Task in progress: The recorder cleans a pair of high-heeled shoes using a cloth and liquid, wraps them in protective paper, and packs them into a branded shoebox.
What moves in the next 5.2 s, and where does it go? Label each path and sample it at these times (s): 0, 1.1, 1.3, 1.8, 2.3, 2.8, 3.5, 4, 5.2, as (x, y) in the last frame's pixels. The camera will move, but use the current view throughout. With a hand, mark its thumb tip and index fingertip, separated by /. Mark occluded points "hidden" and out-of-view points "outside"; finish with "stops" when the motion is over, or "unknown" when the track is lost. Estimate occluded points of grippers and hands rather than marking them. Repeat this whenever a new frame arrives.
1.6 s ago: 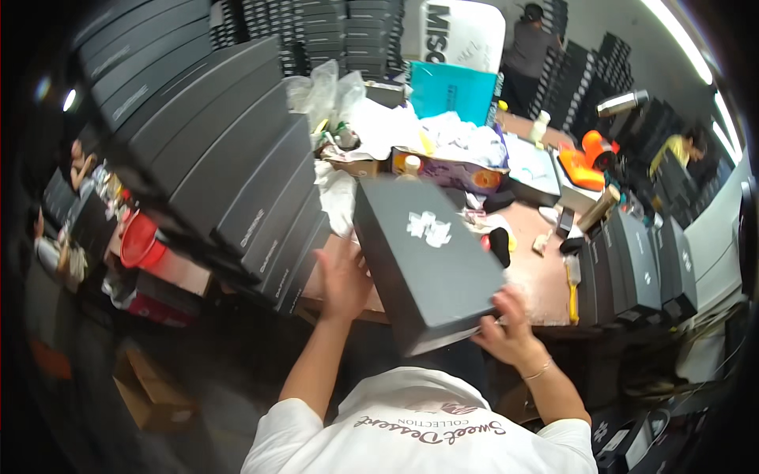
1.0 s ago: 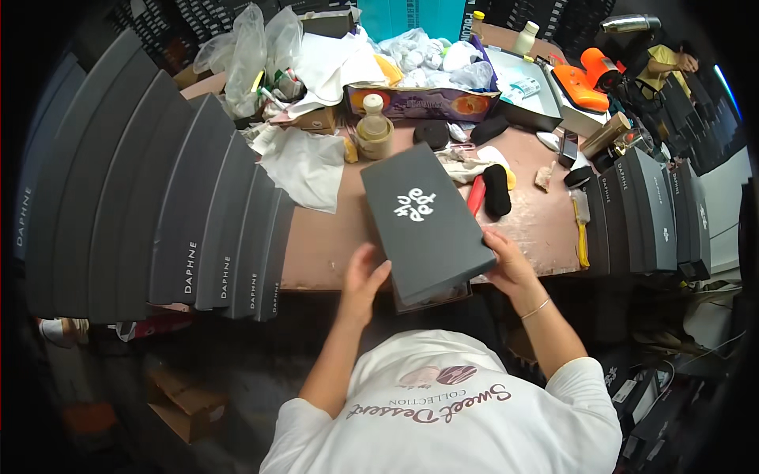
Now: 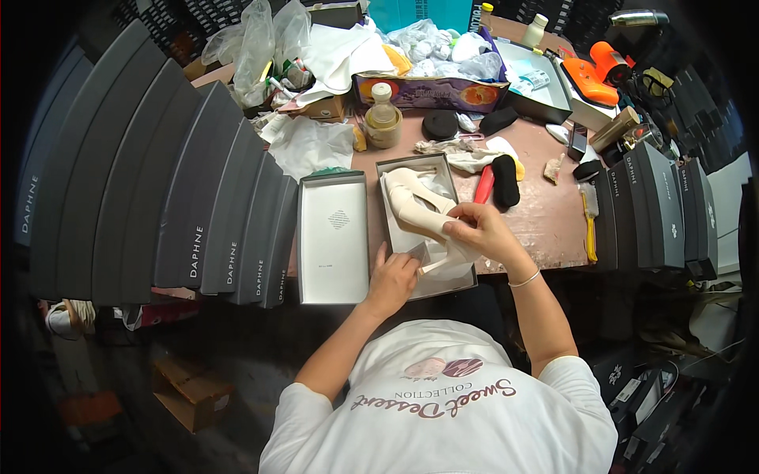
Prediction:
cream high-heeled shoe: (425, 213) (341, 232) (341, 232) (341, 232) (341, 232) (340, 231) (377, 299) (390, 297) (420, 294)
cream high-heeled shoe: (428, 190) (407, 181) (442, 183) (401, 282) (409, 283) (408, 247) (446, 281) (453, 285) (416, 201)
white tissue wrapping paper: (413, 245) (421, 224) (420, 223) (421, 195) stops
left hand: (412, 274)/(415, 266) (434, 269)/(437, 243) (426, 274)/(428, 262) (374, 258)/(418, 260) (408, 290)/(403, 263) (327, 231)/(322, 228) (391, 290)/(411, 309) (404, 302)/(415, 322) (410, 259)/(432, 248)
right hand: (448, 229)/(449, 223) (427, 195)/(426, 188) (449, 176)/(443, 166) (404, 247)/(407, 229) (400, 263)/(405, 207) (399, 225)/(408, 192) (442, 261)/(424, 268) (437, 279)/(418, 283) (520, 165)/(523, 159)

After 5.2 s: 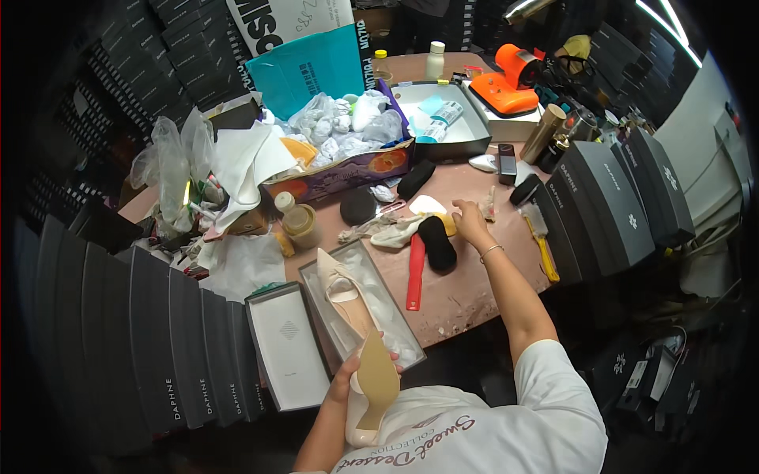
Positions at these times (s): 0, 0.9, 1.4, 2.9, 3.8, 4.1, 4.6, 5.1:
cream high-heeled shoe: (374, 387) (374, 397) (348, 387) (342, 399) (369, 418) (365, 423) stops
yellow and white cleaning cloth pad: (445, 222) (394, 333) (344, 233) (297, 202) (350, 373) hidden hidden hidden
left hand: (355, 359)/(379, 335) (356, 373)/(378, 341) (316, 366)/(339, 336) (313, 376)/(327, 345) (335, 390)/(353, 364) (331, 389)/(351, 368) (338, 387)/(360, 371) (335, 386)/(356, 365)
right hand: (454, 213)/(456, 205) (390, 330)/(378, 326) (345, 244)/(335, 234) (294, 204)/(292, 192) (365, 418)/(371, 412) (339, 404)/(340, 392) (349, 408)/(347, 398) (357, 411)/(358, 404)

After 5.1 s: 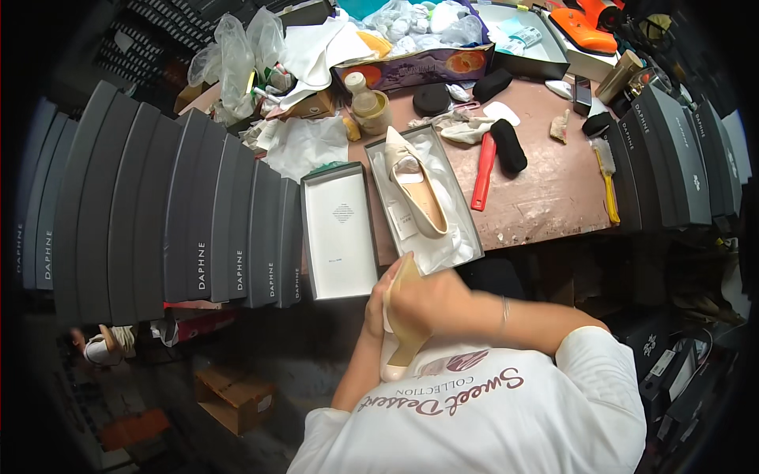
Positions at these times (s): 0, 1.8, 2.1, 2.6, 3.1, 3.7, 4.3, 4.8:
cream high-heeled shoe: (402, 324) (325, 213) stops
cream high-heeled shoe: (414, 184) (399, 214) (433, 306) (402, 292) (398, 282) (393, 290) (387, 293) (410, 317)
yellow and white cleaning cloth pad: hidden (476, 170) (444, 235) (403, 120) (348, 73) (436, 47) (355, 73) (391, 254)
small clear bottle with white cap: (363, 98) (363, 98) (363, 98) (363, 98) (362, 98) (396, 71) (366, 100) (367, 94)
left hand: (381, 270)/(407, 253) (373, 256)/(364, 215) (401, 278)/(419, 258) (377, 257)/(416, 240) (374, 248)/(409, 231) (372, 257)/(409, 234) (365, 253)/(400, 242) (386, 272)/(408, 251)
right hand: (401, 299)/(404, 289) (483, 148)/(471, 151) (436, 204)/(434, 213) (398, 115)/(399, 115) (363, 84)/(359, 70) (429, 57)/(433, 41) (366, 83)/(362, 72) (410, 285)/(411, 276)

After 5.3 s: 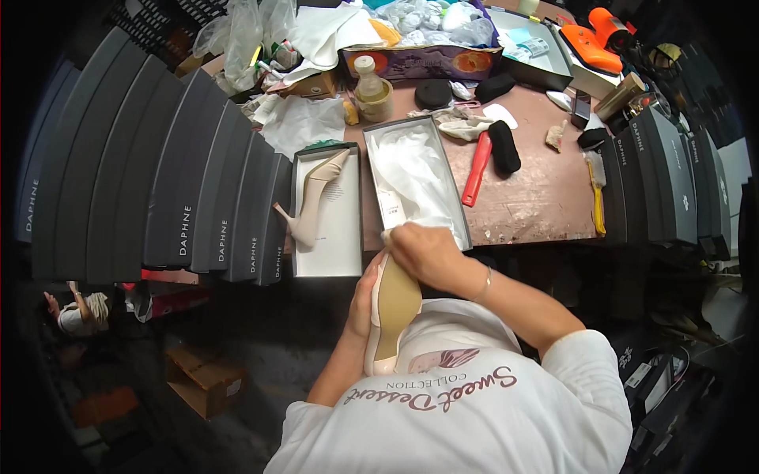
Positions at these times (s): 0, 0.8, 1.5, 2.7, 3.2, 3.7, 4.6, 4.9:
cream high-heeled shoe: (313, 197) (313, 197) (313, 197) (314, 196) (318, 199) (377, 254) (367, 248) (366, 254)
cream high-heeled shoe: (393, 308) (392, 313) (386, 313) (379, 218) (436, 211) (430, 231) (402, 184) (400, 183)
yellow and white cleaning cloth pad: (390, 237) (399, 270) (373, 253) (477, 108) stops
left hand: (371, 267)/(395, 248) (373, 277)/(403, 253) (365, 265)/(395, 254) (332, 180)/(336, 160) (312, 204)/(328, 194) (379, 251)/(406, 251) (360, 251)/(388, 245) (364, 252)/(403, 251)
right hand: (394, 274)/(396, 269) (405, 288)/(411, 281) (385, 281)/(386, 272) (394, 255)/(381, 237) (453, 222)/(429, 201) (454, 243)/(413, 227) (412, 214)/(412, 203) (414, 213)/(414, 204)

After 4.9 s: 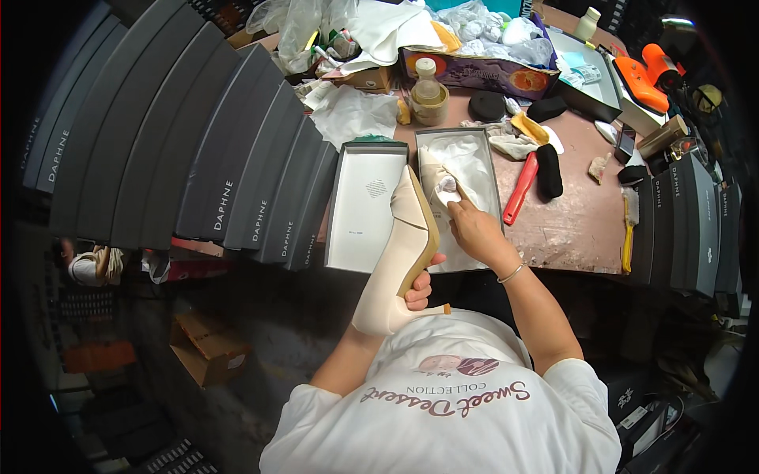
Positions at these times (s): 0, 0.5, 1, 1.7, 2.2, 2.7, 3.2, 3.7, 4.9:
cream high-heeled shoe: (401, 255) (400, 258) (410, 241) (424, 260) (429, 288) stops
cream high-heeled shoe: (445, 190) (446, 189) (458, 203) stops
yellow and white cleaning cloth pad: (529, 128) (529, 128) (529, 128) (518, 177) (452, 310) (443, 312) (441, 324) (442, 310) (444, 312)
left hand: (403, 253)/(441, 259) (399, 254)/(439, 256) (412, 247)/(437, 241) (436, 262)/(455, 260) (445, 293)/(463, 287) (452, 305)/(464, 293) (450, 305)/(463, 294) (453, 309)/(464, 299) (453, 300)/(463, 296)
right hand: (454, 222)/(455, 213) (454, 224)/(454, 213) (517, 149)/(521, 139) (516, 166)/(507, 157) (466, 321)/(455, 295) (456, 326)/(442, 308) stops

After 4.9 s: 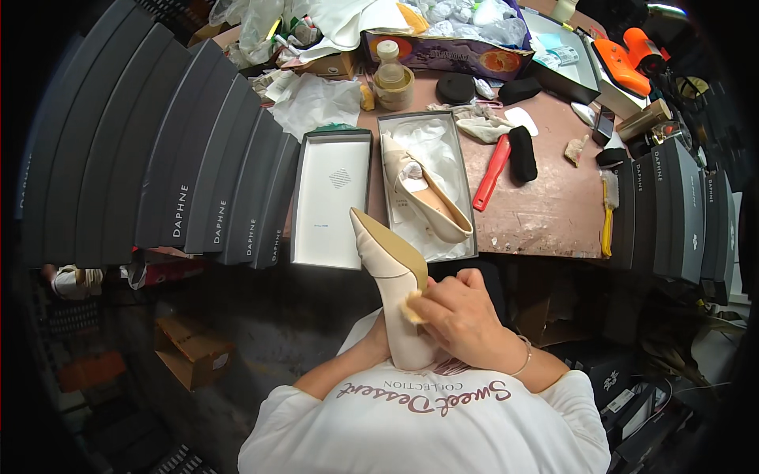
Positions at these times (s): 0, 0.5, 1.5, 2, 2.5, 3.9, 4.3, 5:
cream high-heeled shoe: (397, 287) (398, 284) (381, 279) (378, 292) (378, 296) (380, 288) (382, 292) (398, 249)
yellow and white cleaning cloth pad: (413, 307) (418, 358) (444, 275) (409, 308) (398, 324) (442, 289) (395, 298) (534, 114)
left hand: (423, 293)/(433, 288) (413, 282)/(433, 279) (401, 285)/(406, 264) (396, 297)/(412, 288) (410, 310)/(413, 299) (388, 282)/(412, 279) (405, 289)/(417, 285) (409, 252)/(427, 252)
right hand: (425, 324)/(411, 308) (430, 368)/(412, 356) (432, 292)/(428, 277) (418, 323)/(407, 305) (416, 333)/(398, 315) (448, 304)/(439, 288) (413, 316)/(399, 299) (480, 136)/(480, 124)

